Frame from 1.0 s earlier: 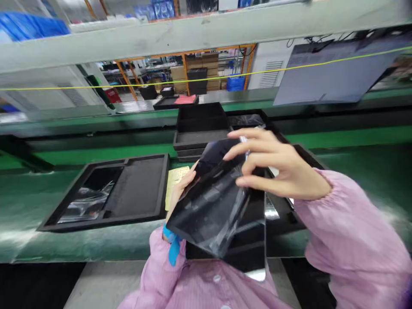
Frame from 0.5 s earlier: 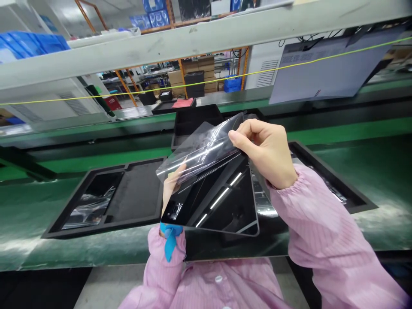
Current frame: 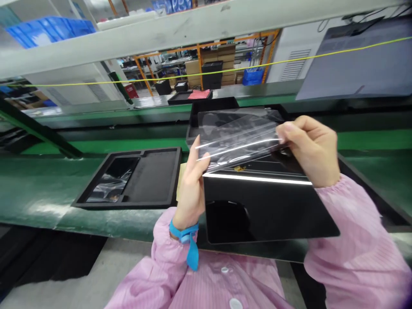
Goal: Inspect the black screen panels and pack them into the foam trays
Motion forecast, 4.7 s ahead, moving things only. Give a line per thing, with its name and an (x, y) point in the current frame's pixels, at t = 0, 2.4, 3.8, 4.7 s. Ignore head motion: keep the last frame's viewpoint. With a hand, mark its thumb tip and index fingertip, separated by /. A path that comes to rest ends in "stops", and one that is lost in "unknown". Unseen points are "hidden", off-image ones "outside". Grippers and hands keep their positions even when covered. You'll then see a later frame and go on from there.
black screen panel with protective film: (267, 193) (236, 208) (152, 175) (152, 175)
black screen panel with protective film: hidden hidden (277, 173) (270, 213)
left hand: (208, 152)/(201, 131) (211, 201)/(202, 172) (177, 195)/(185, 179) (246, 201)/(231, 165)
right hand: (281, 125)/(290, 140) (305, 164)/(305, 192) (303, 126)/(304, 130) (282, 138)/(274, 150)

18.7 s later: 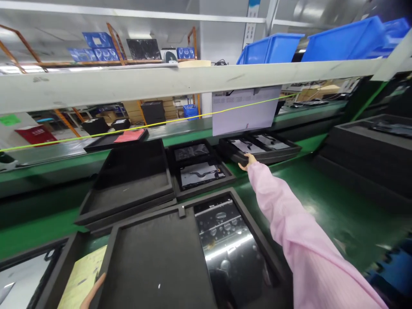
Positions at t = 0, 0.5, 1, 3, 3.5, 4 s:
black screen panel with protective film: (230, 249) (230, 249) (230, 249) outside outside hidden

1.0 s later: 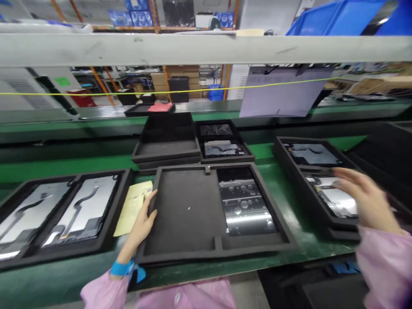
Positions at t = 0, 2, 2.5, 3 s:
black screen panel with protective film: (245, 202) (196, 263) (173, 260) hidden
left hand: (156, 207)/(156, 191) (127, 303)/(119, 229) (131, 234)/(141, 198) unknown

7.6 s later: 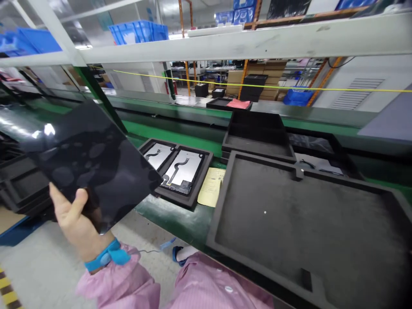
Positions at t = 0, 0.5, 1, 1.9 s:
black screen panel with protective film: hidden hidden (150, 127) (184, 167)

